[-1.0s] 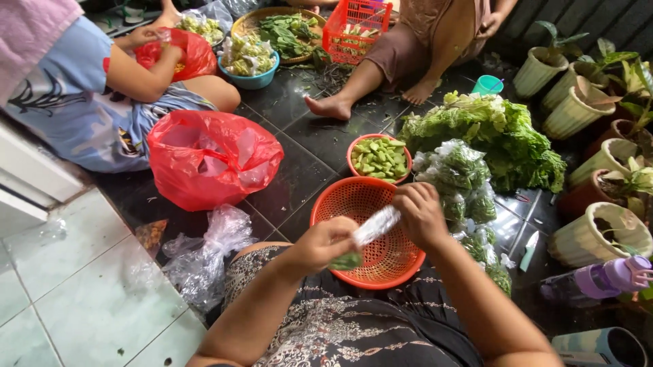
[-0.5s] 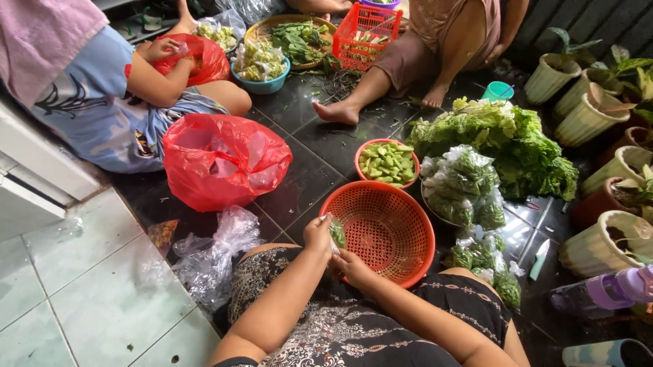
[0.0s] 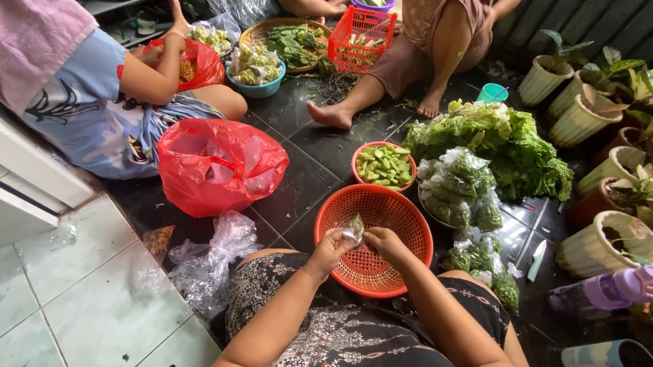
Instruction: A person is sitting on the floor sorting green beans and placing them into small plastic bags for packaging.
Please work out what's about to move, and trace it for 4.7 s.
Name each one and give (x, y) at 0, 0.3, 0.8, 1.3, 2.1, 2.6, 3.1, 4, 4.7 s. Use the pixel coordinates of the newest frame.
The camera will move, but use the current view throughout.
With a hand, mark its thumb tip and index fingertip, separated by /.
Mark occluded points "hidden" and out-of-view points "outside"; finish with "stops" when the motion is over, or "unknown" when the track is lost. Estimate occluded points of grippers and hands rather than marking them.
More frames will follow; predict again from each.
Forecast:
small clear plastic bag of green beans: (354, 230) (362, 263) (357, 247) (358, 248) (364, 249) (364, 262) (367, 257) (358, 266) (360, 273)
left hand: (357, 243)/(358, 242) (355, 252)/(363, 252) (372, 276)/(361, 263) (376, 290)/(363, 264) (377, 287)/(369, 249) (372, 289)/(379, 246) (371, 276)/(378, 242) (372, 278)/(369, 262) (377, 297)/(376, 260)
right hand: (361, 233)/(364, 236) (365, 240)/(367, 236) (366, 234)/(370, 227) (360, 250)/(370, 251) (369, 243)/(369, 243) (373, 241)/(364, 239) (362, 257)/(362, 231) (366, 256)/(361, 245) (375, 254)/(376, 252)

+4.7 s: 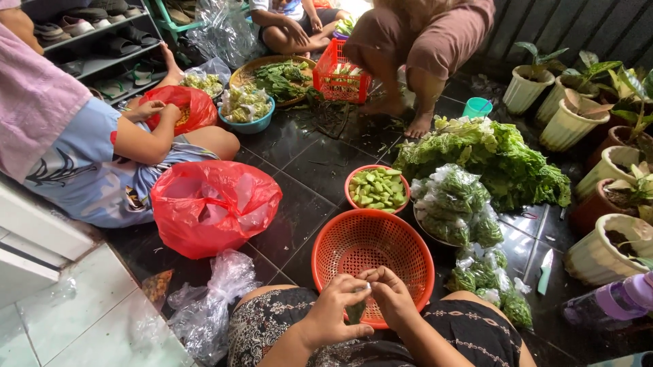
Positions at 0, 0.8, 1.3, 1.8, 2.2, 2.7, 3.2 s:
small clear plastic bag of green beans: (356, 306) (366, 295) (485, 275) hidden hidden hidden hidden
left hand: (373, 331)/(371, 291) (366, 313)/(366, 287) (259, 286)/(250, 291) (239, 287)/(233, 311) (245, 286)/(227, 303) stops
right hand: (371, 283)/(372, 281) (364, 299)/(361, 281) (468, 271)/(488, 270) (436, 286)/(445, 292) (435, 281)/(448, 290) (430, 281)/(444, 288) (431, 282)/(439, 285)

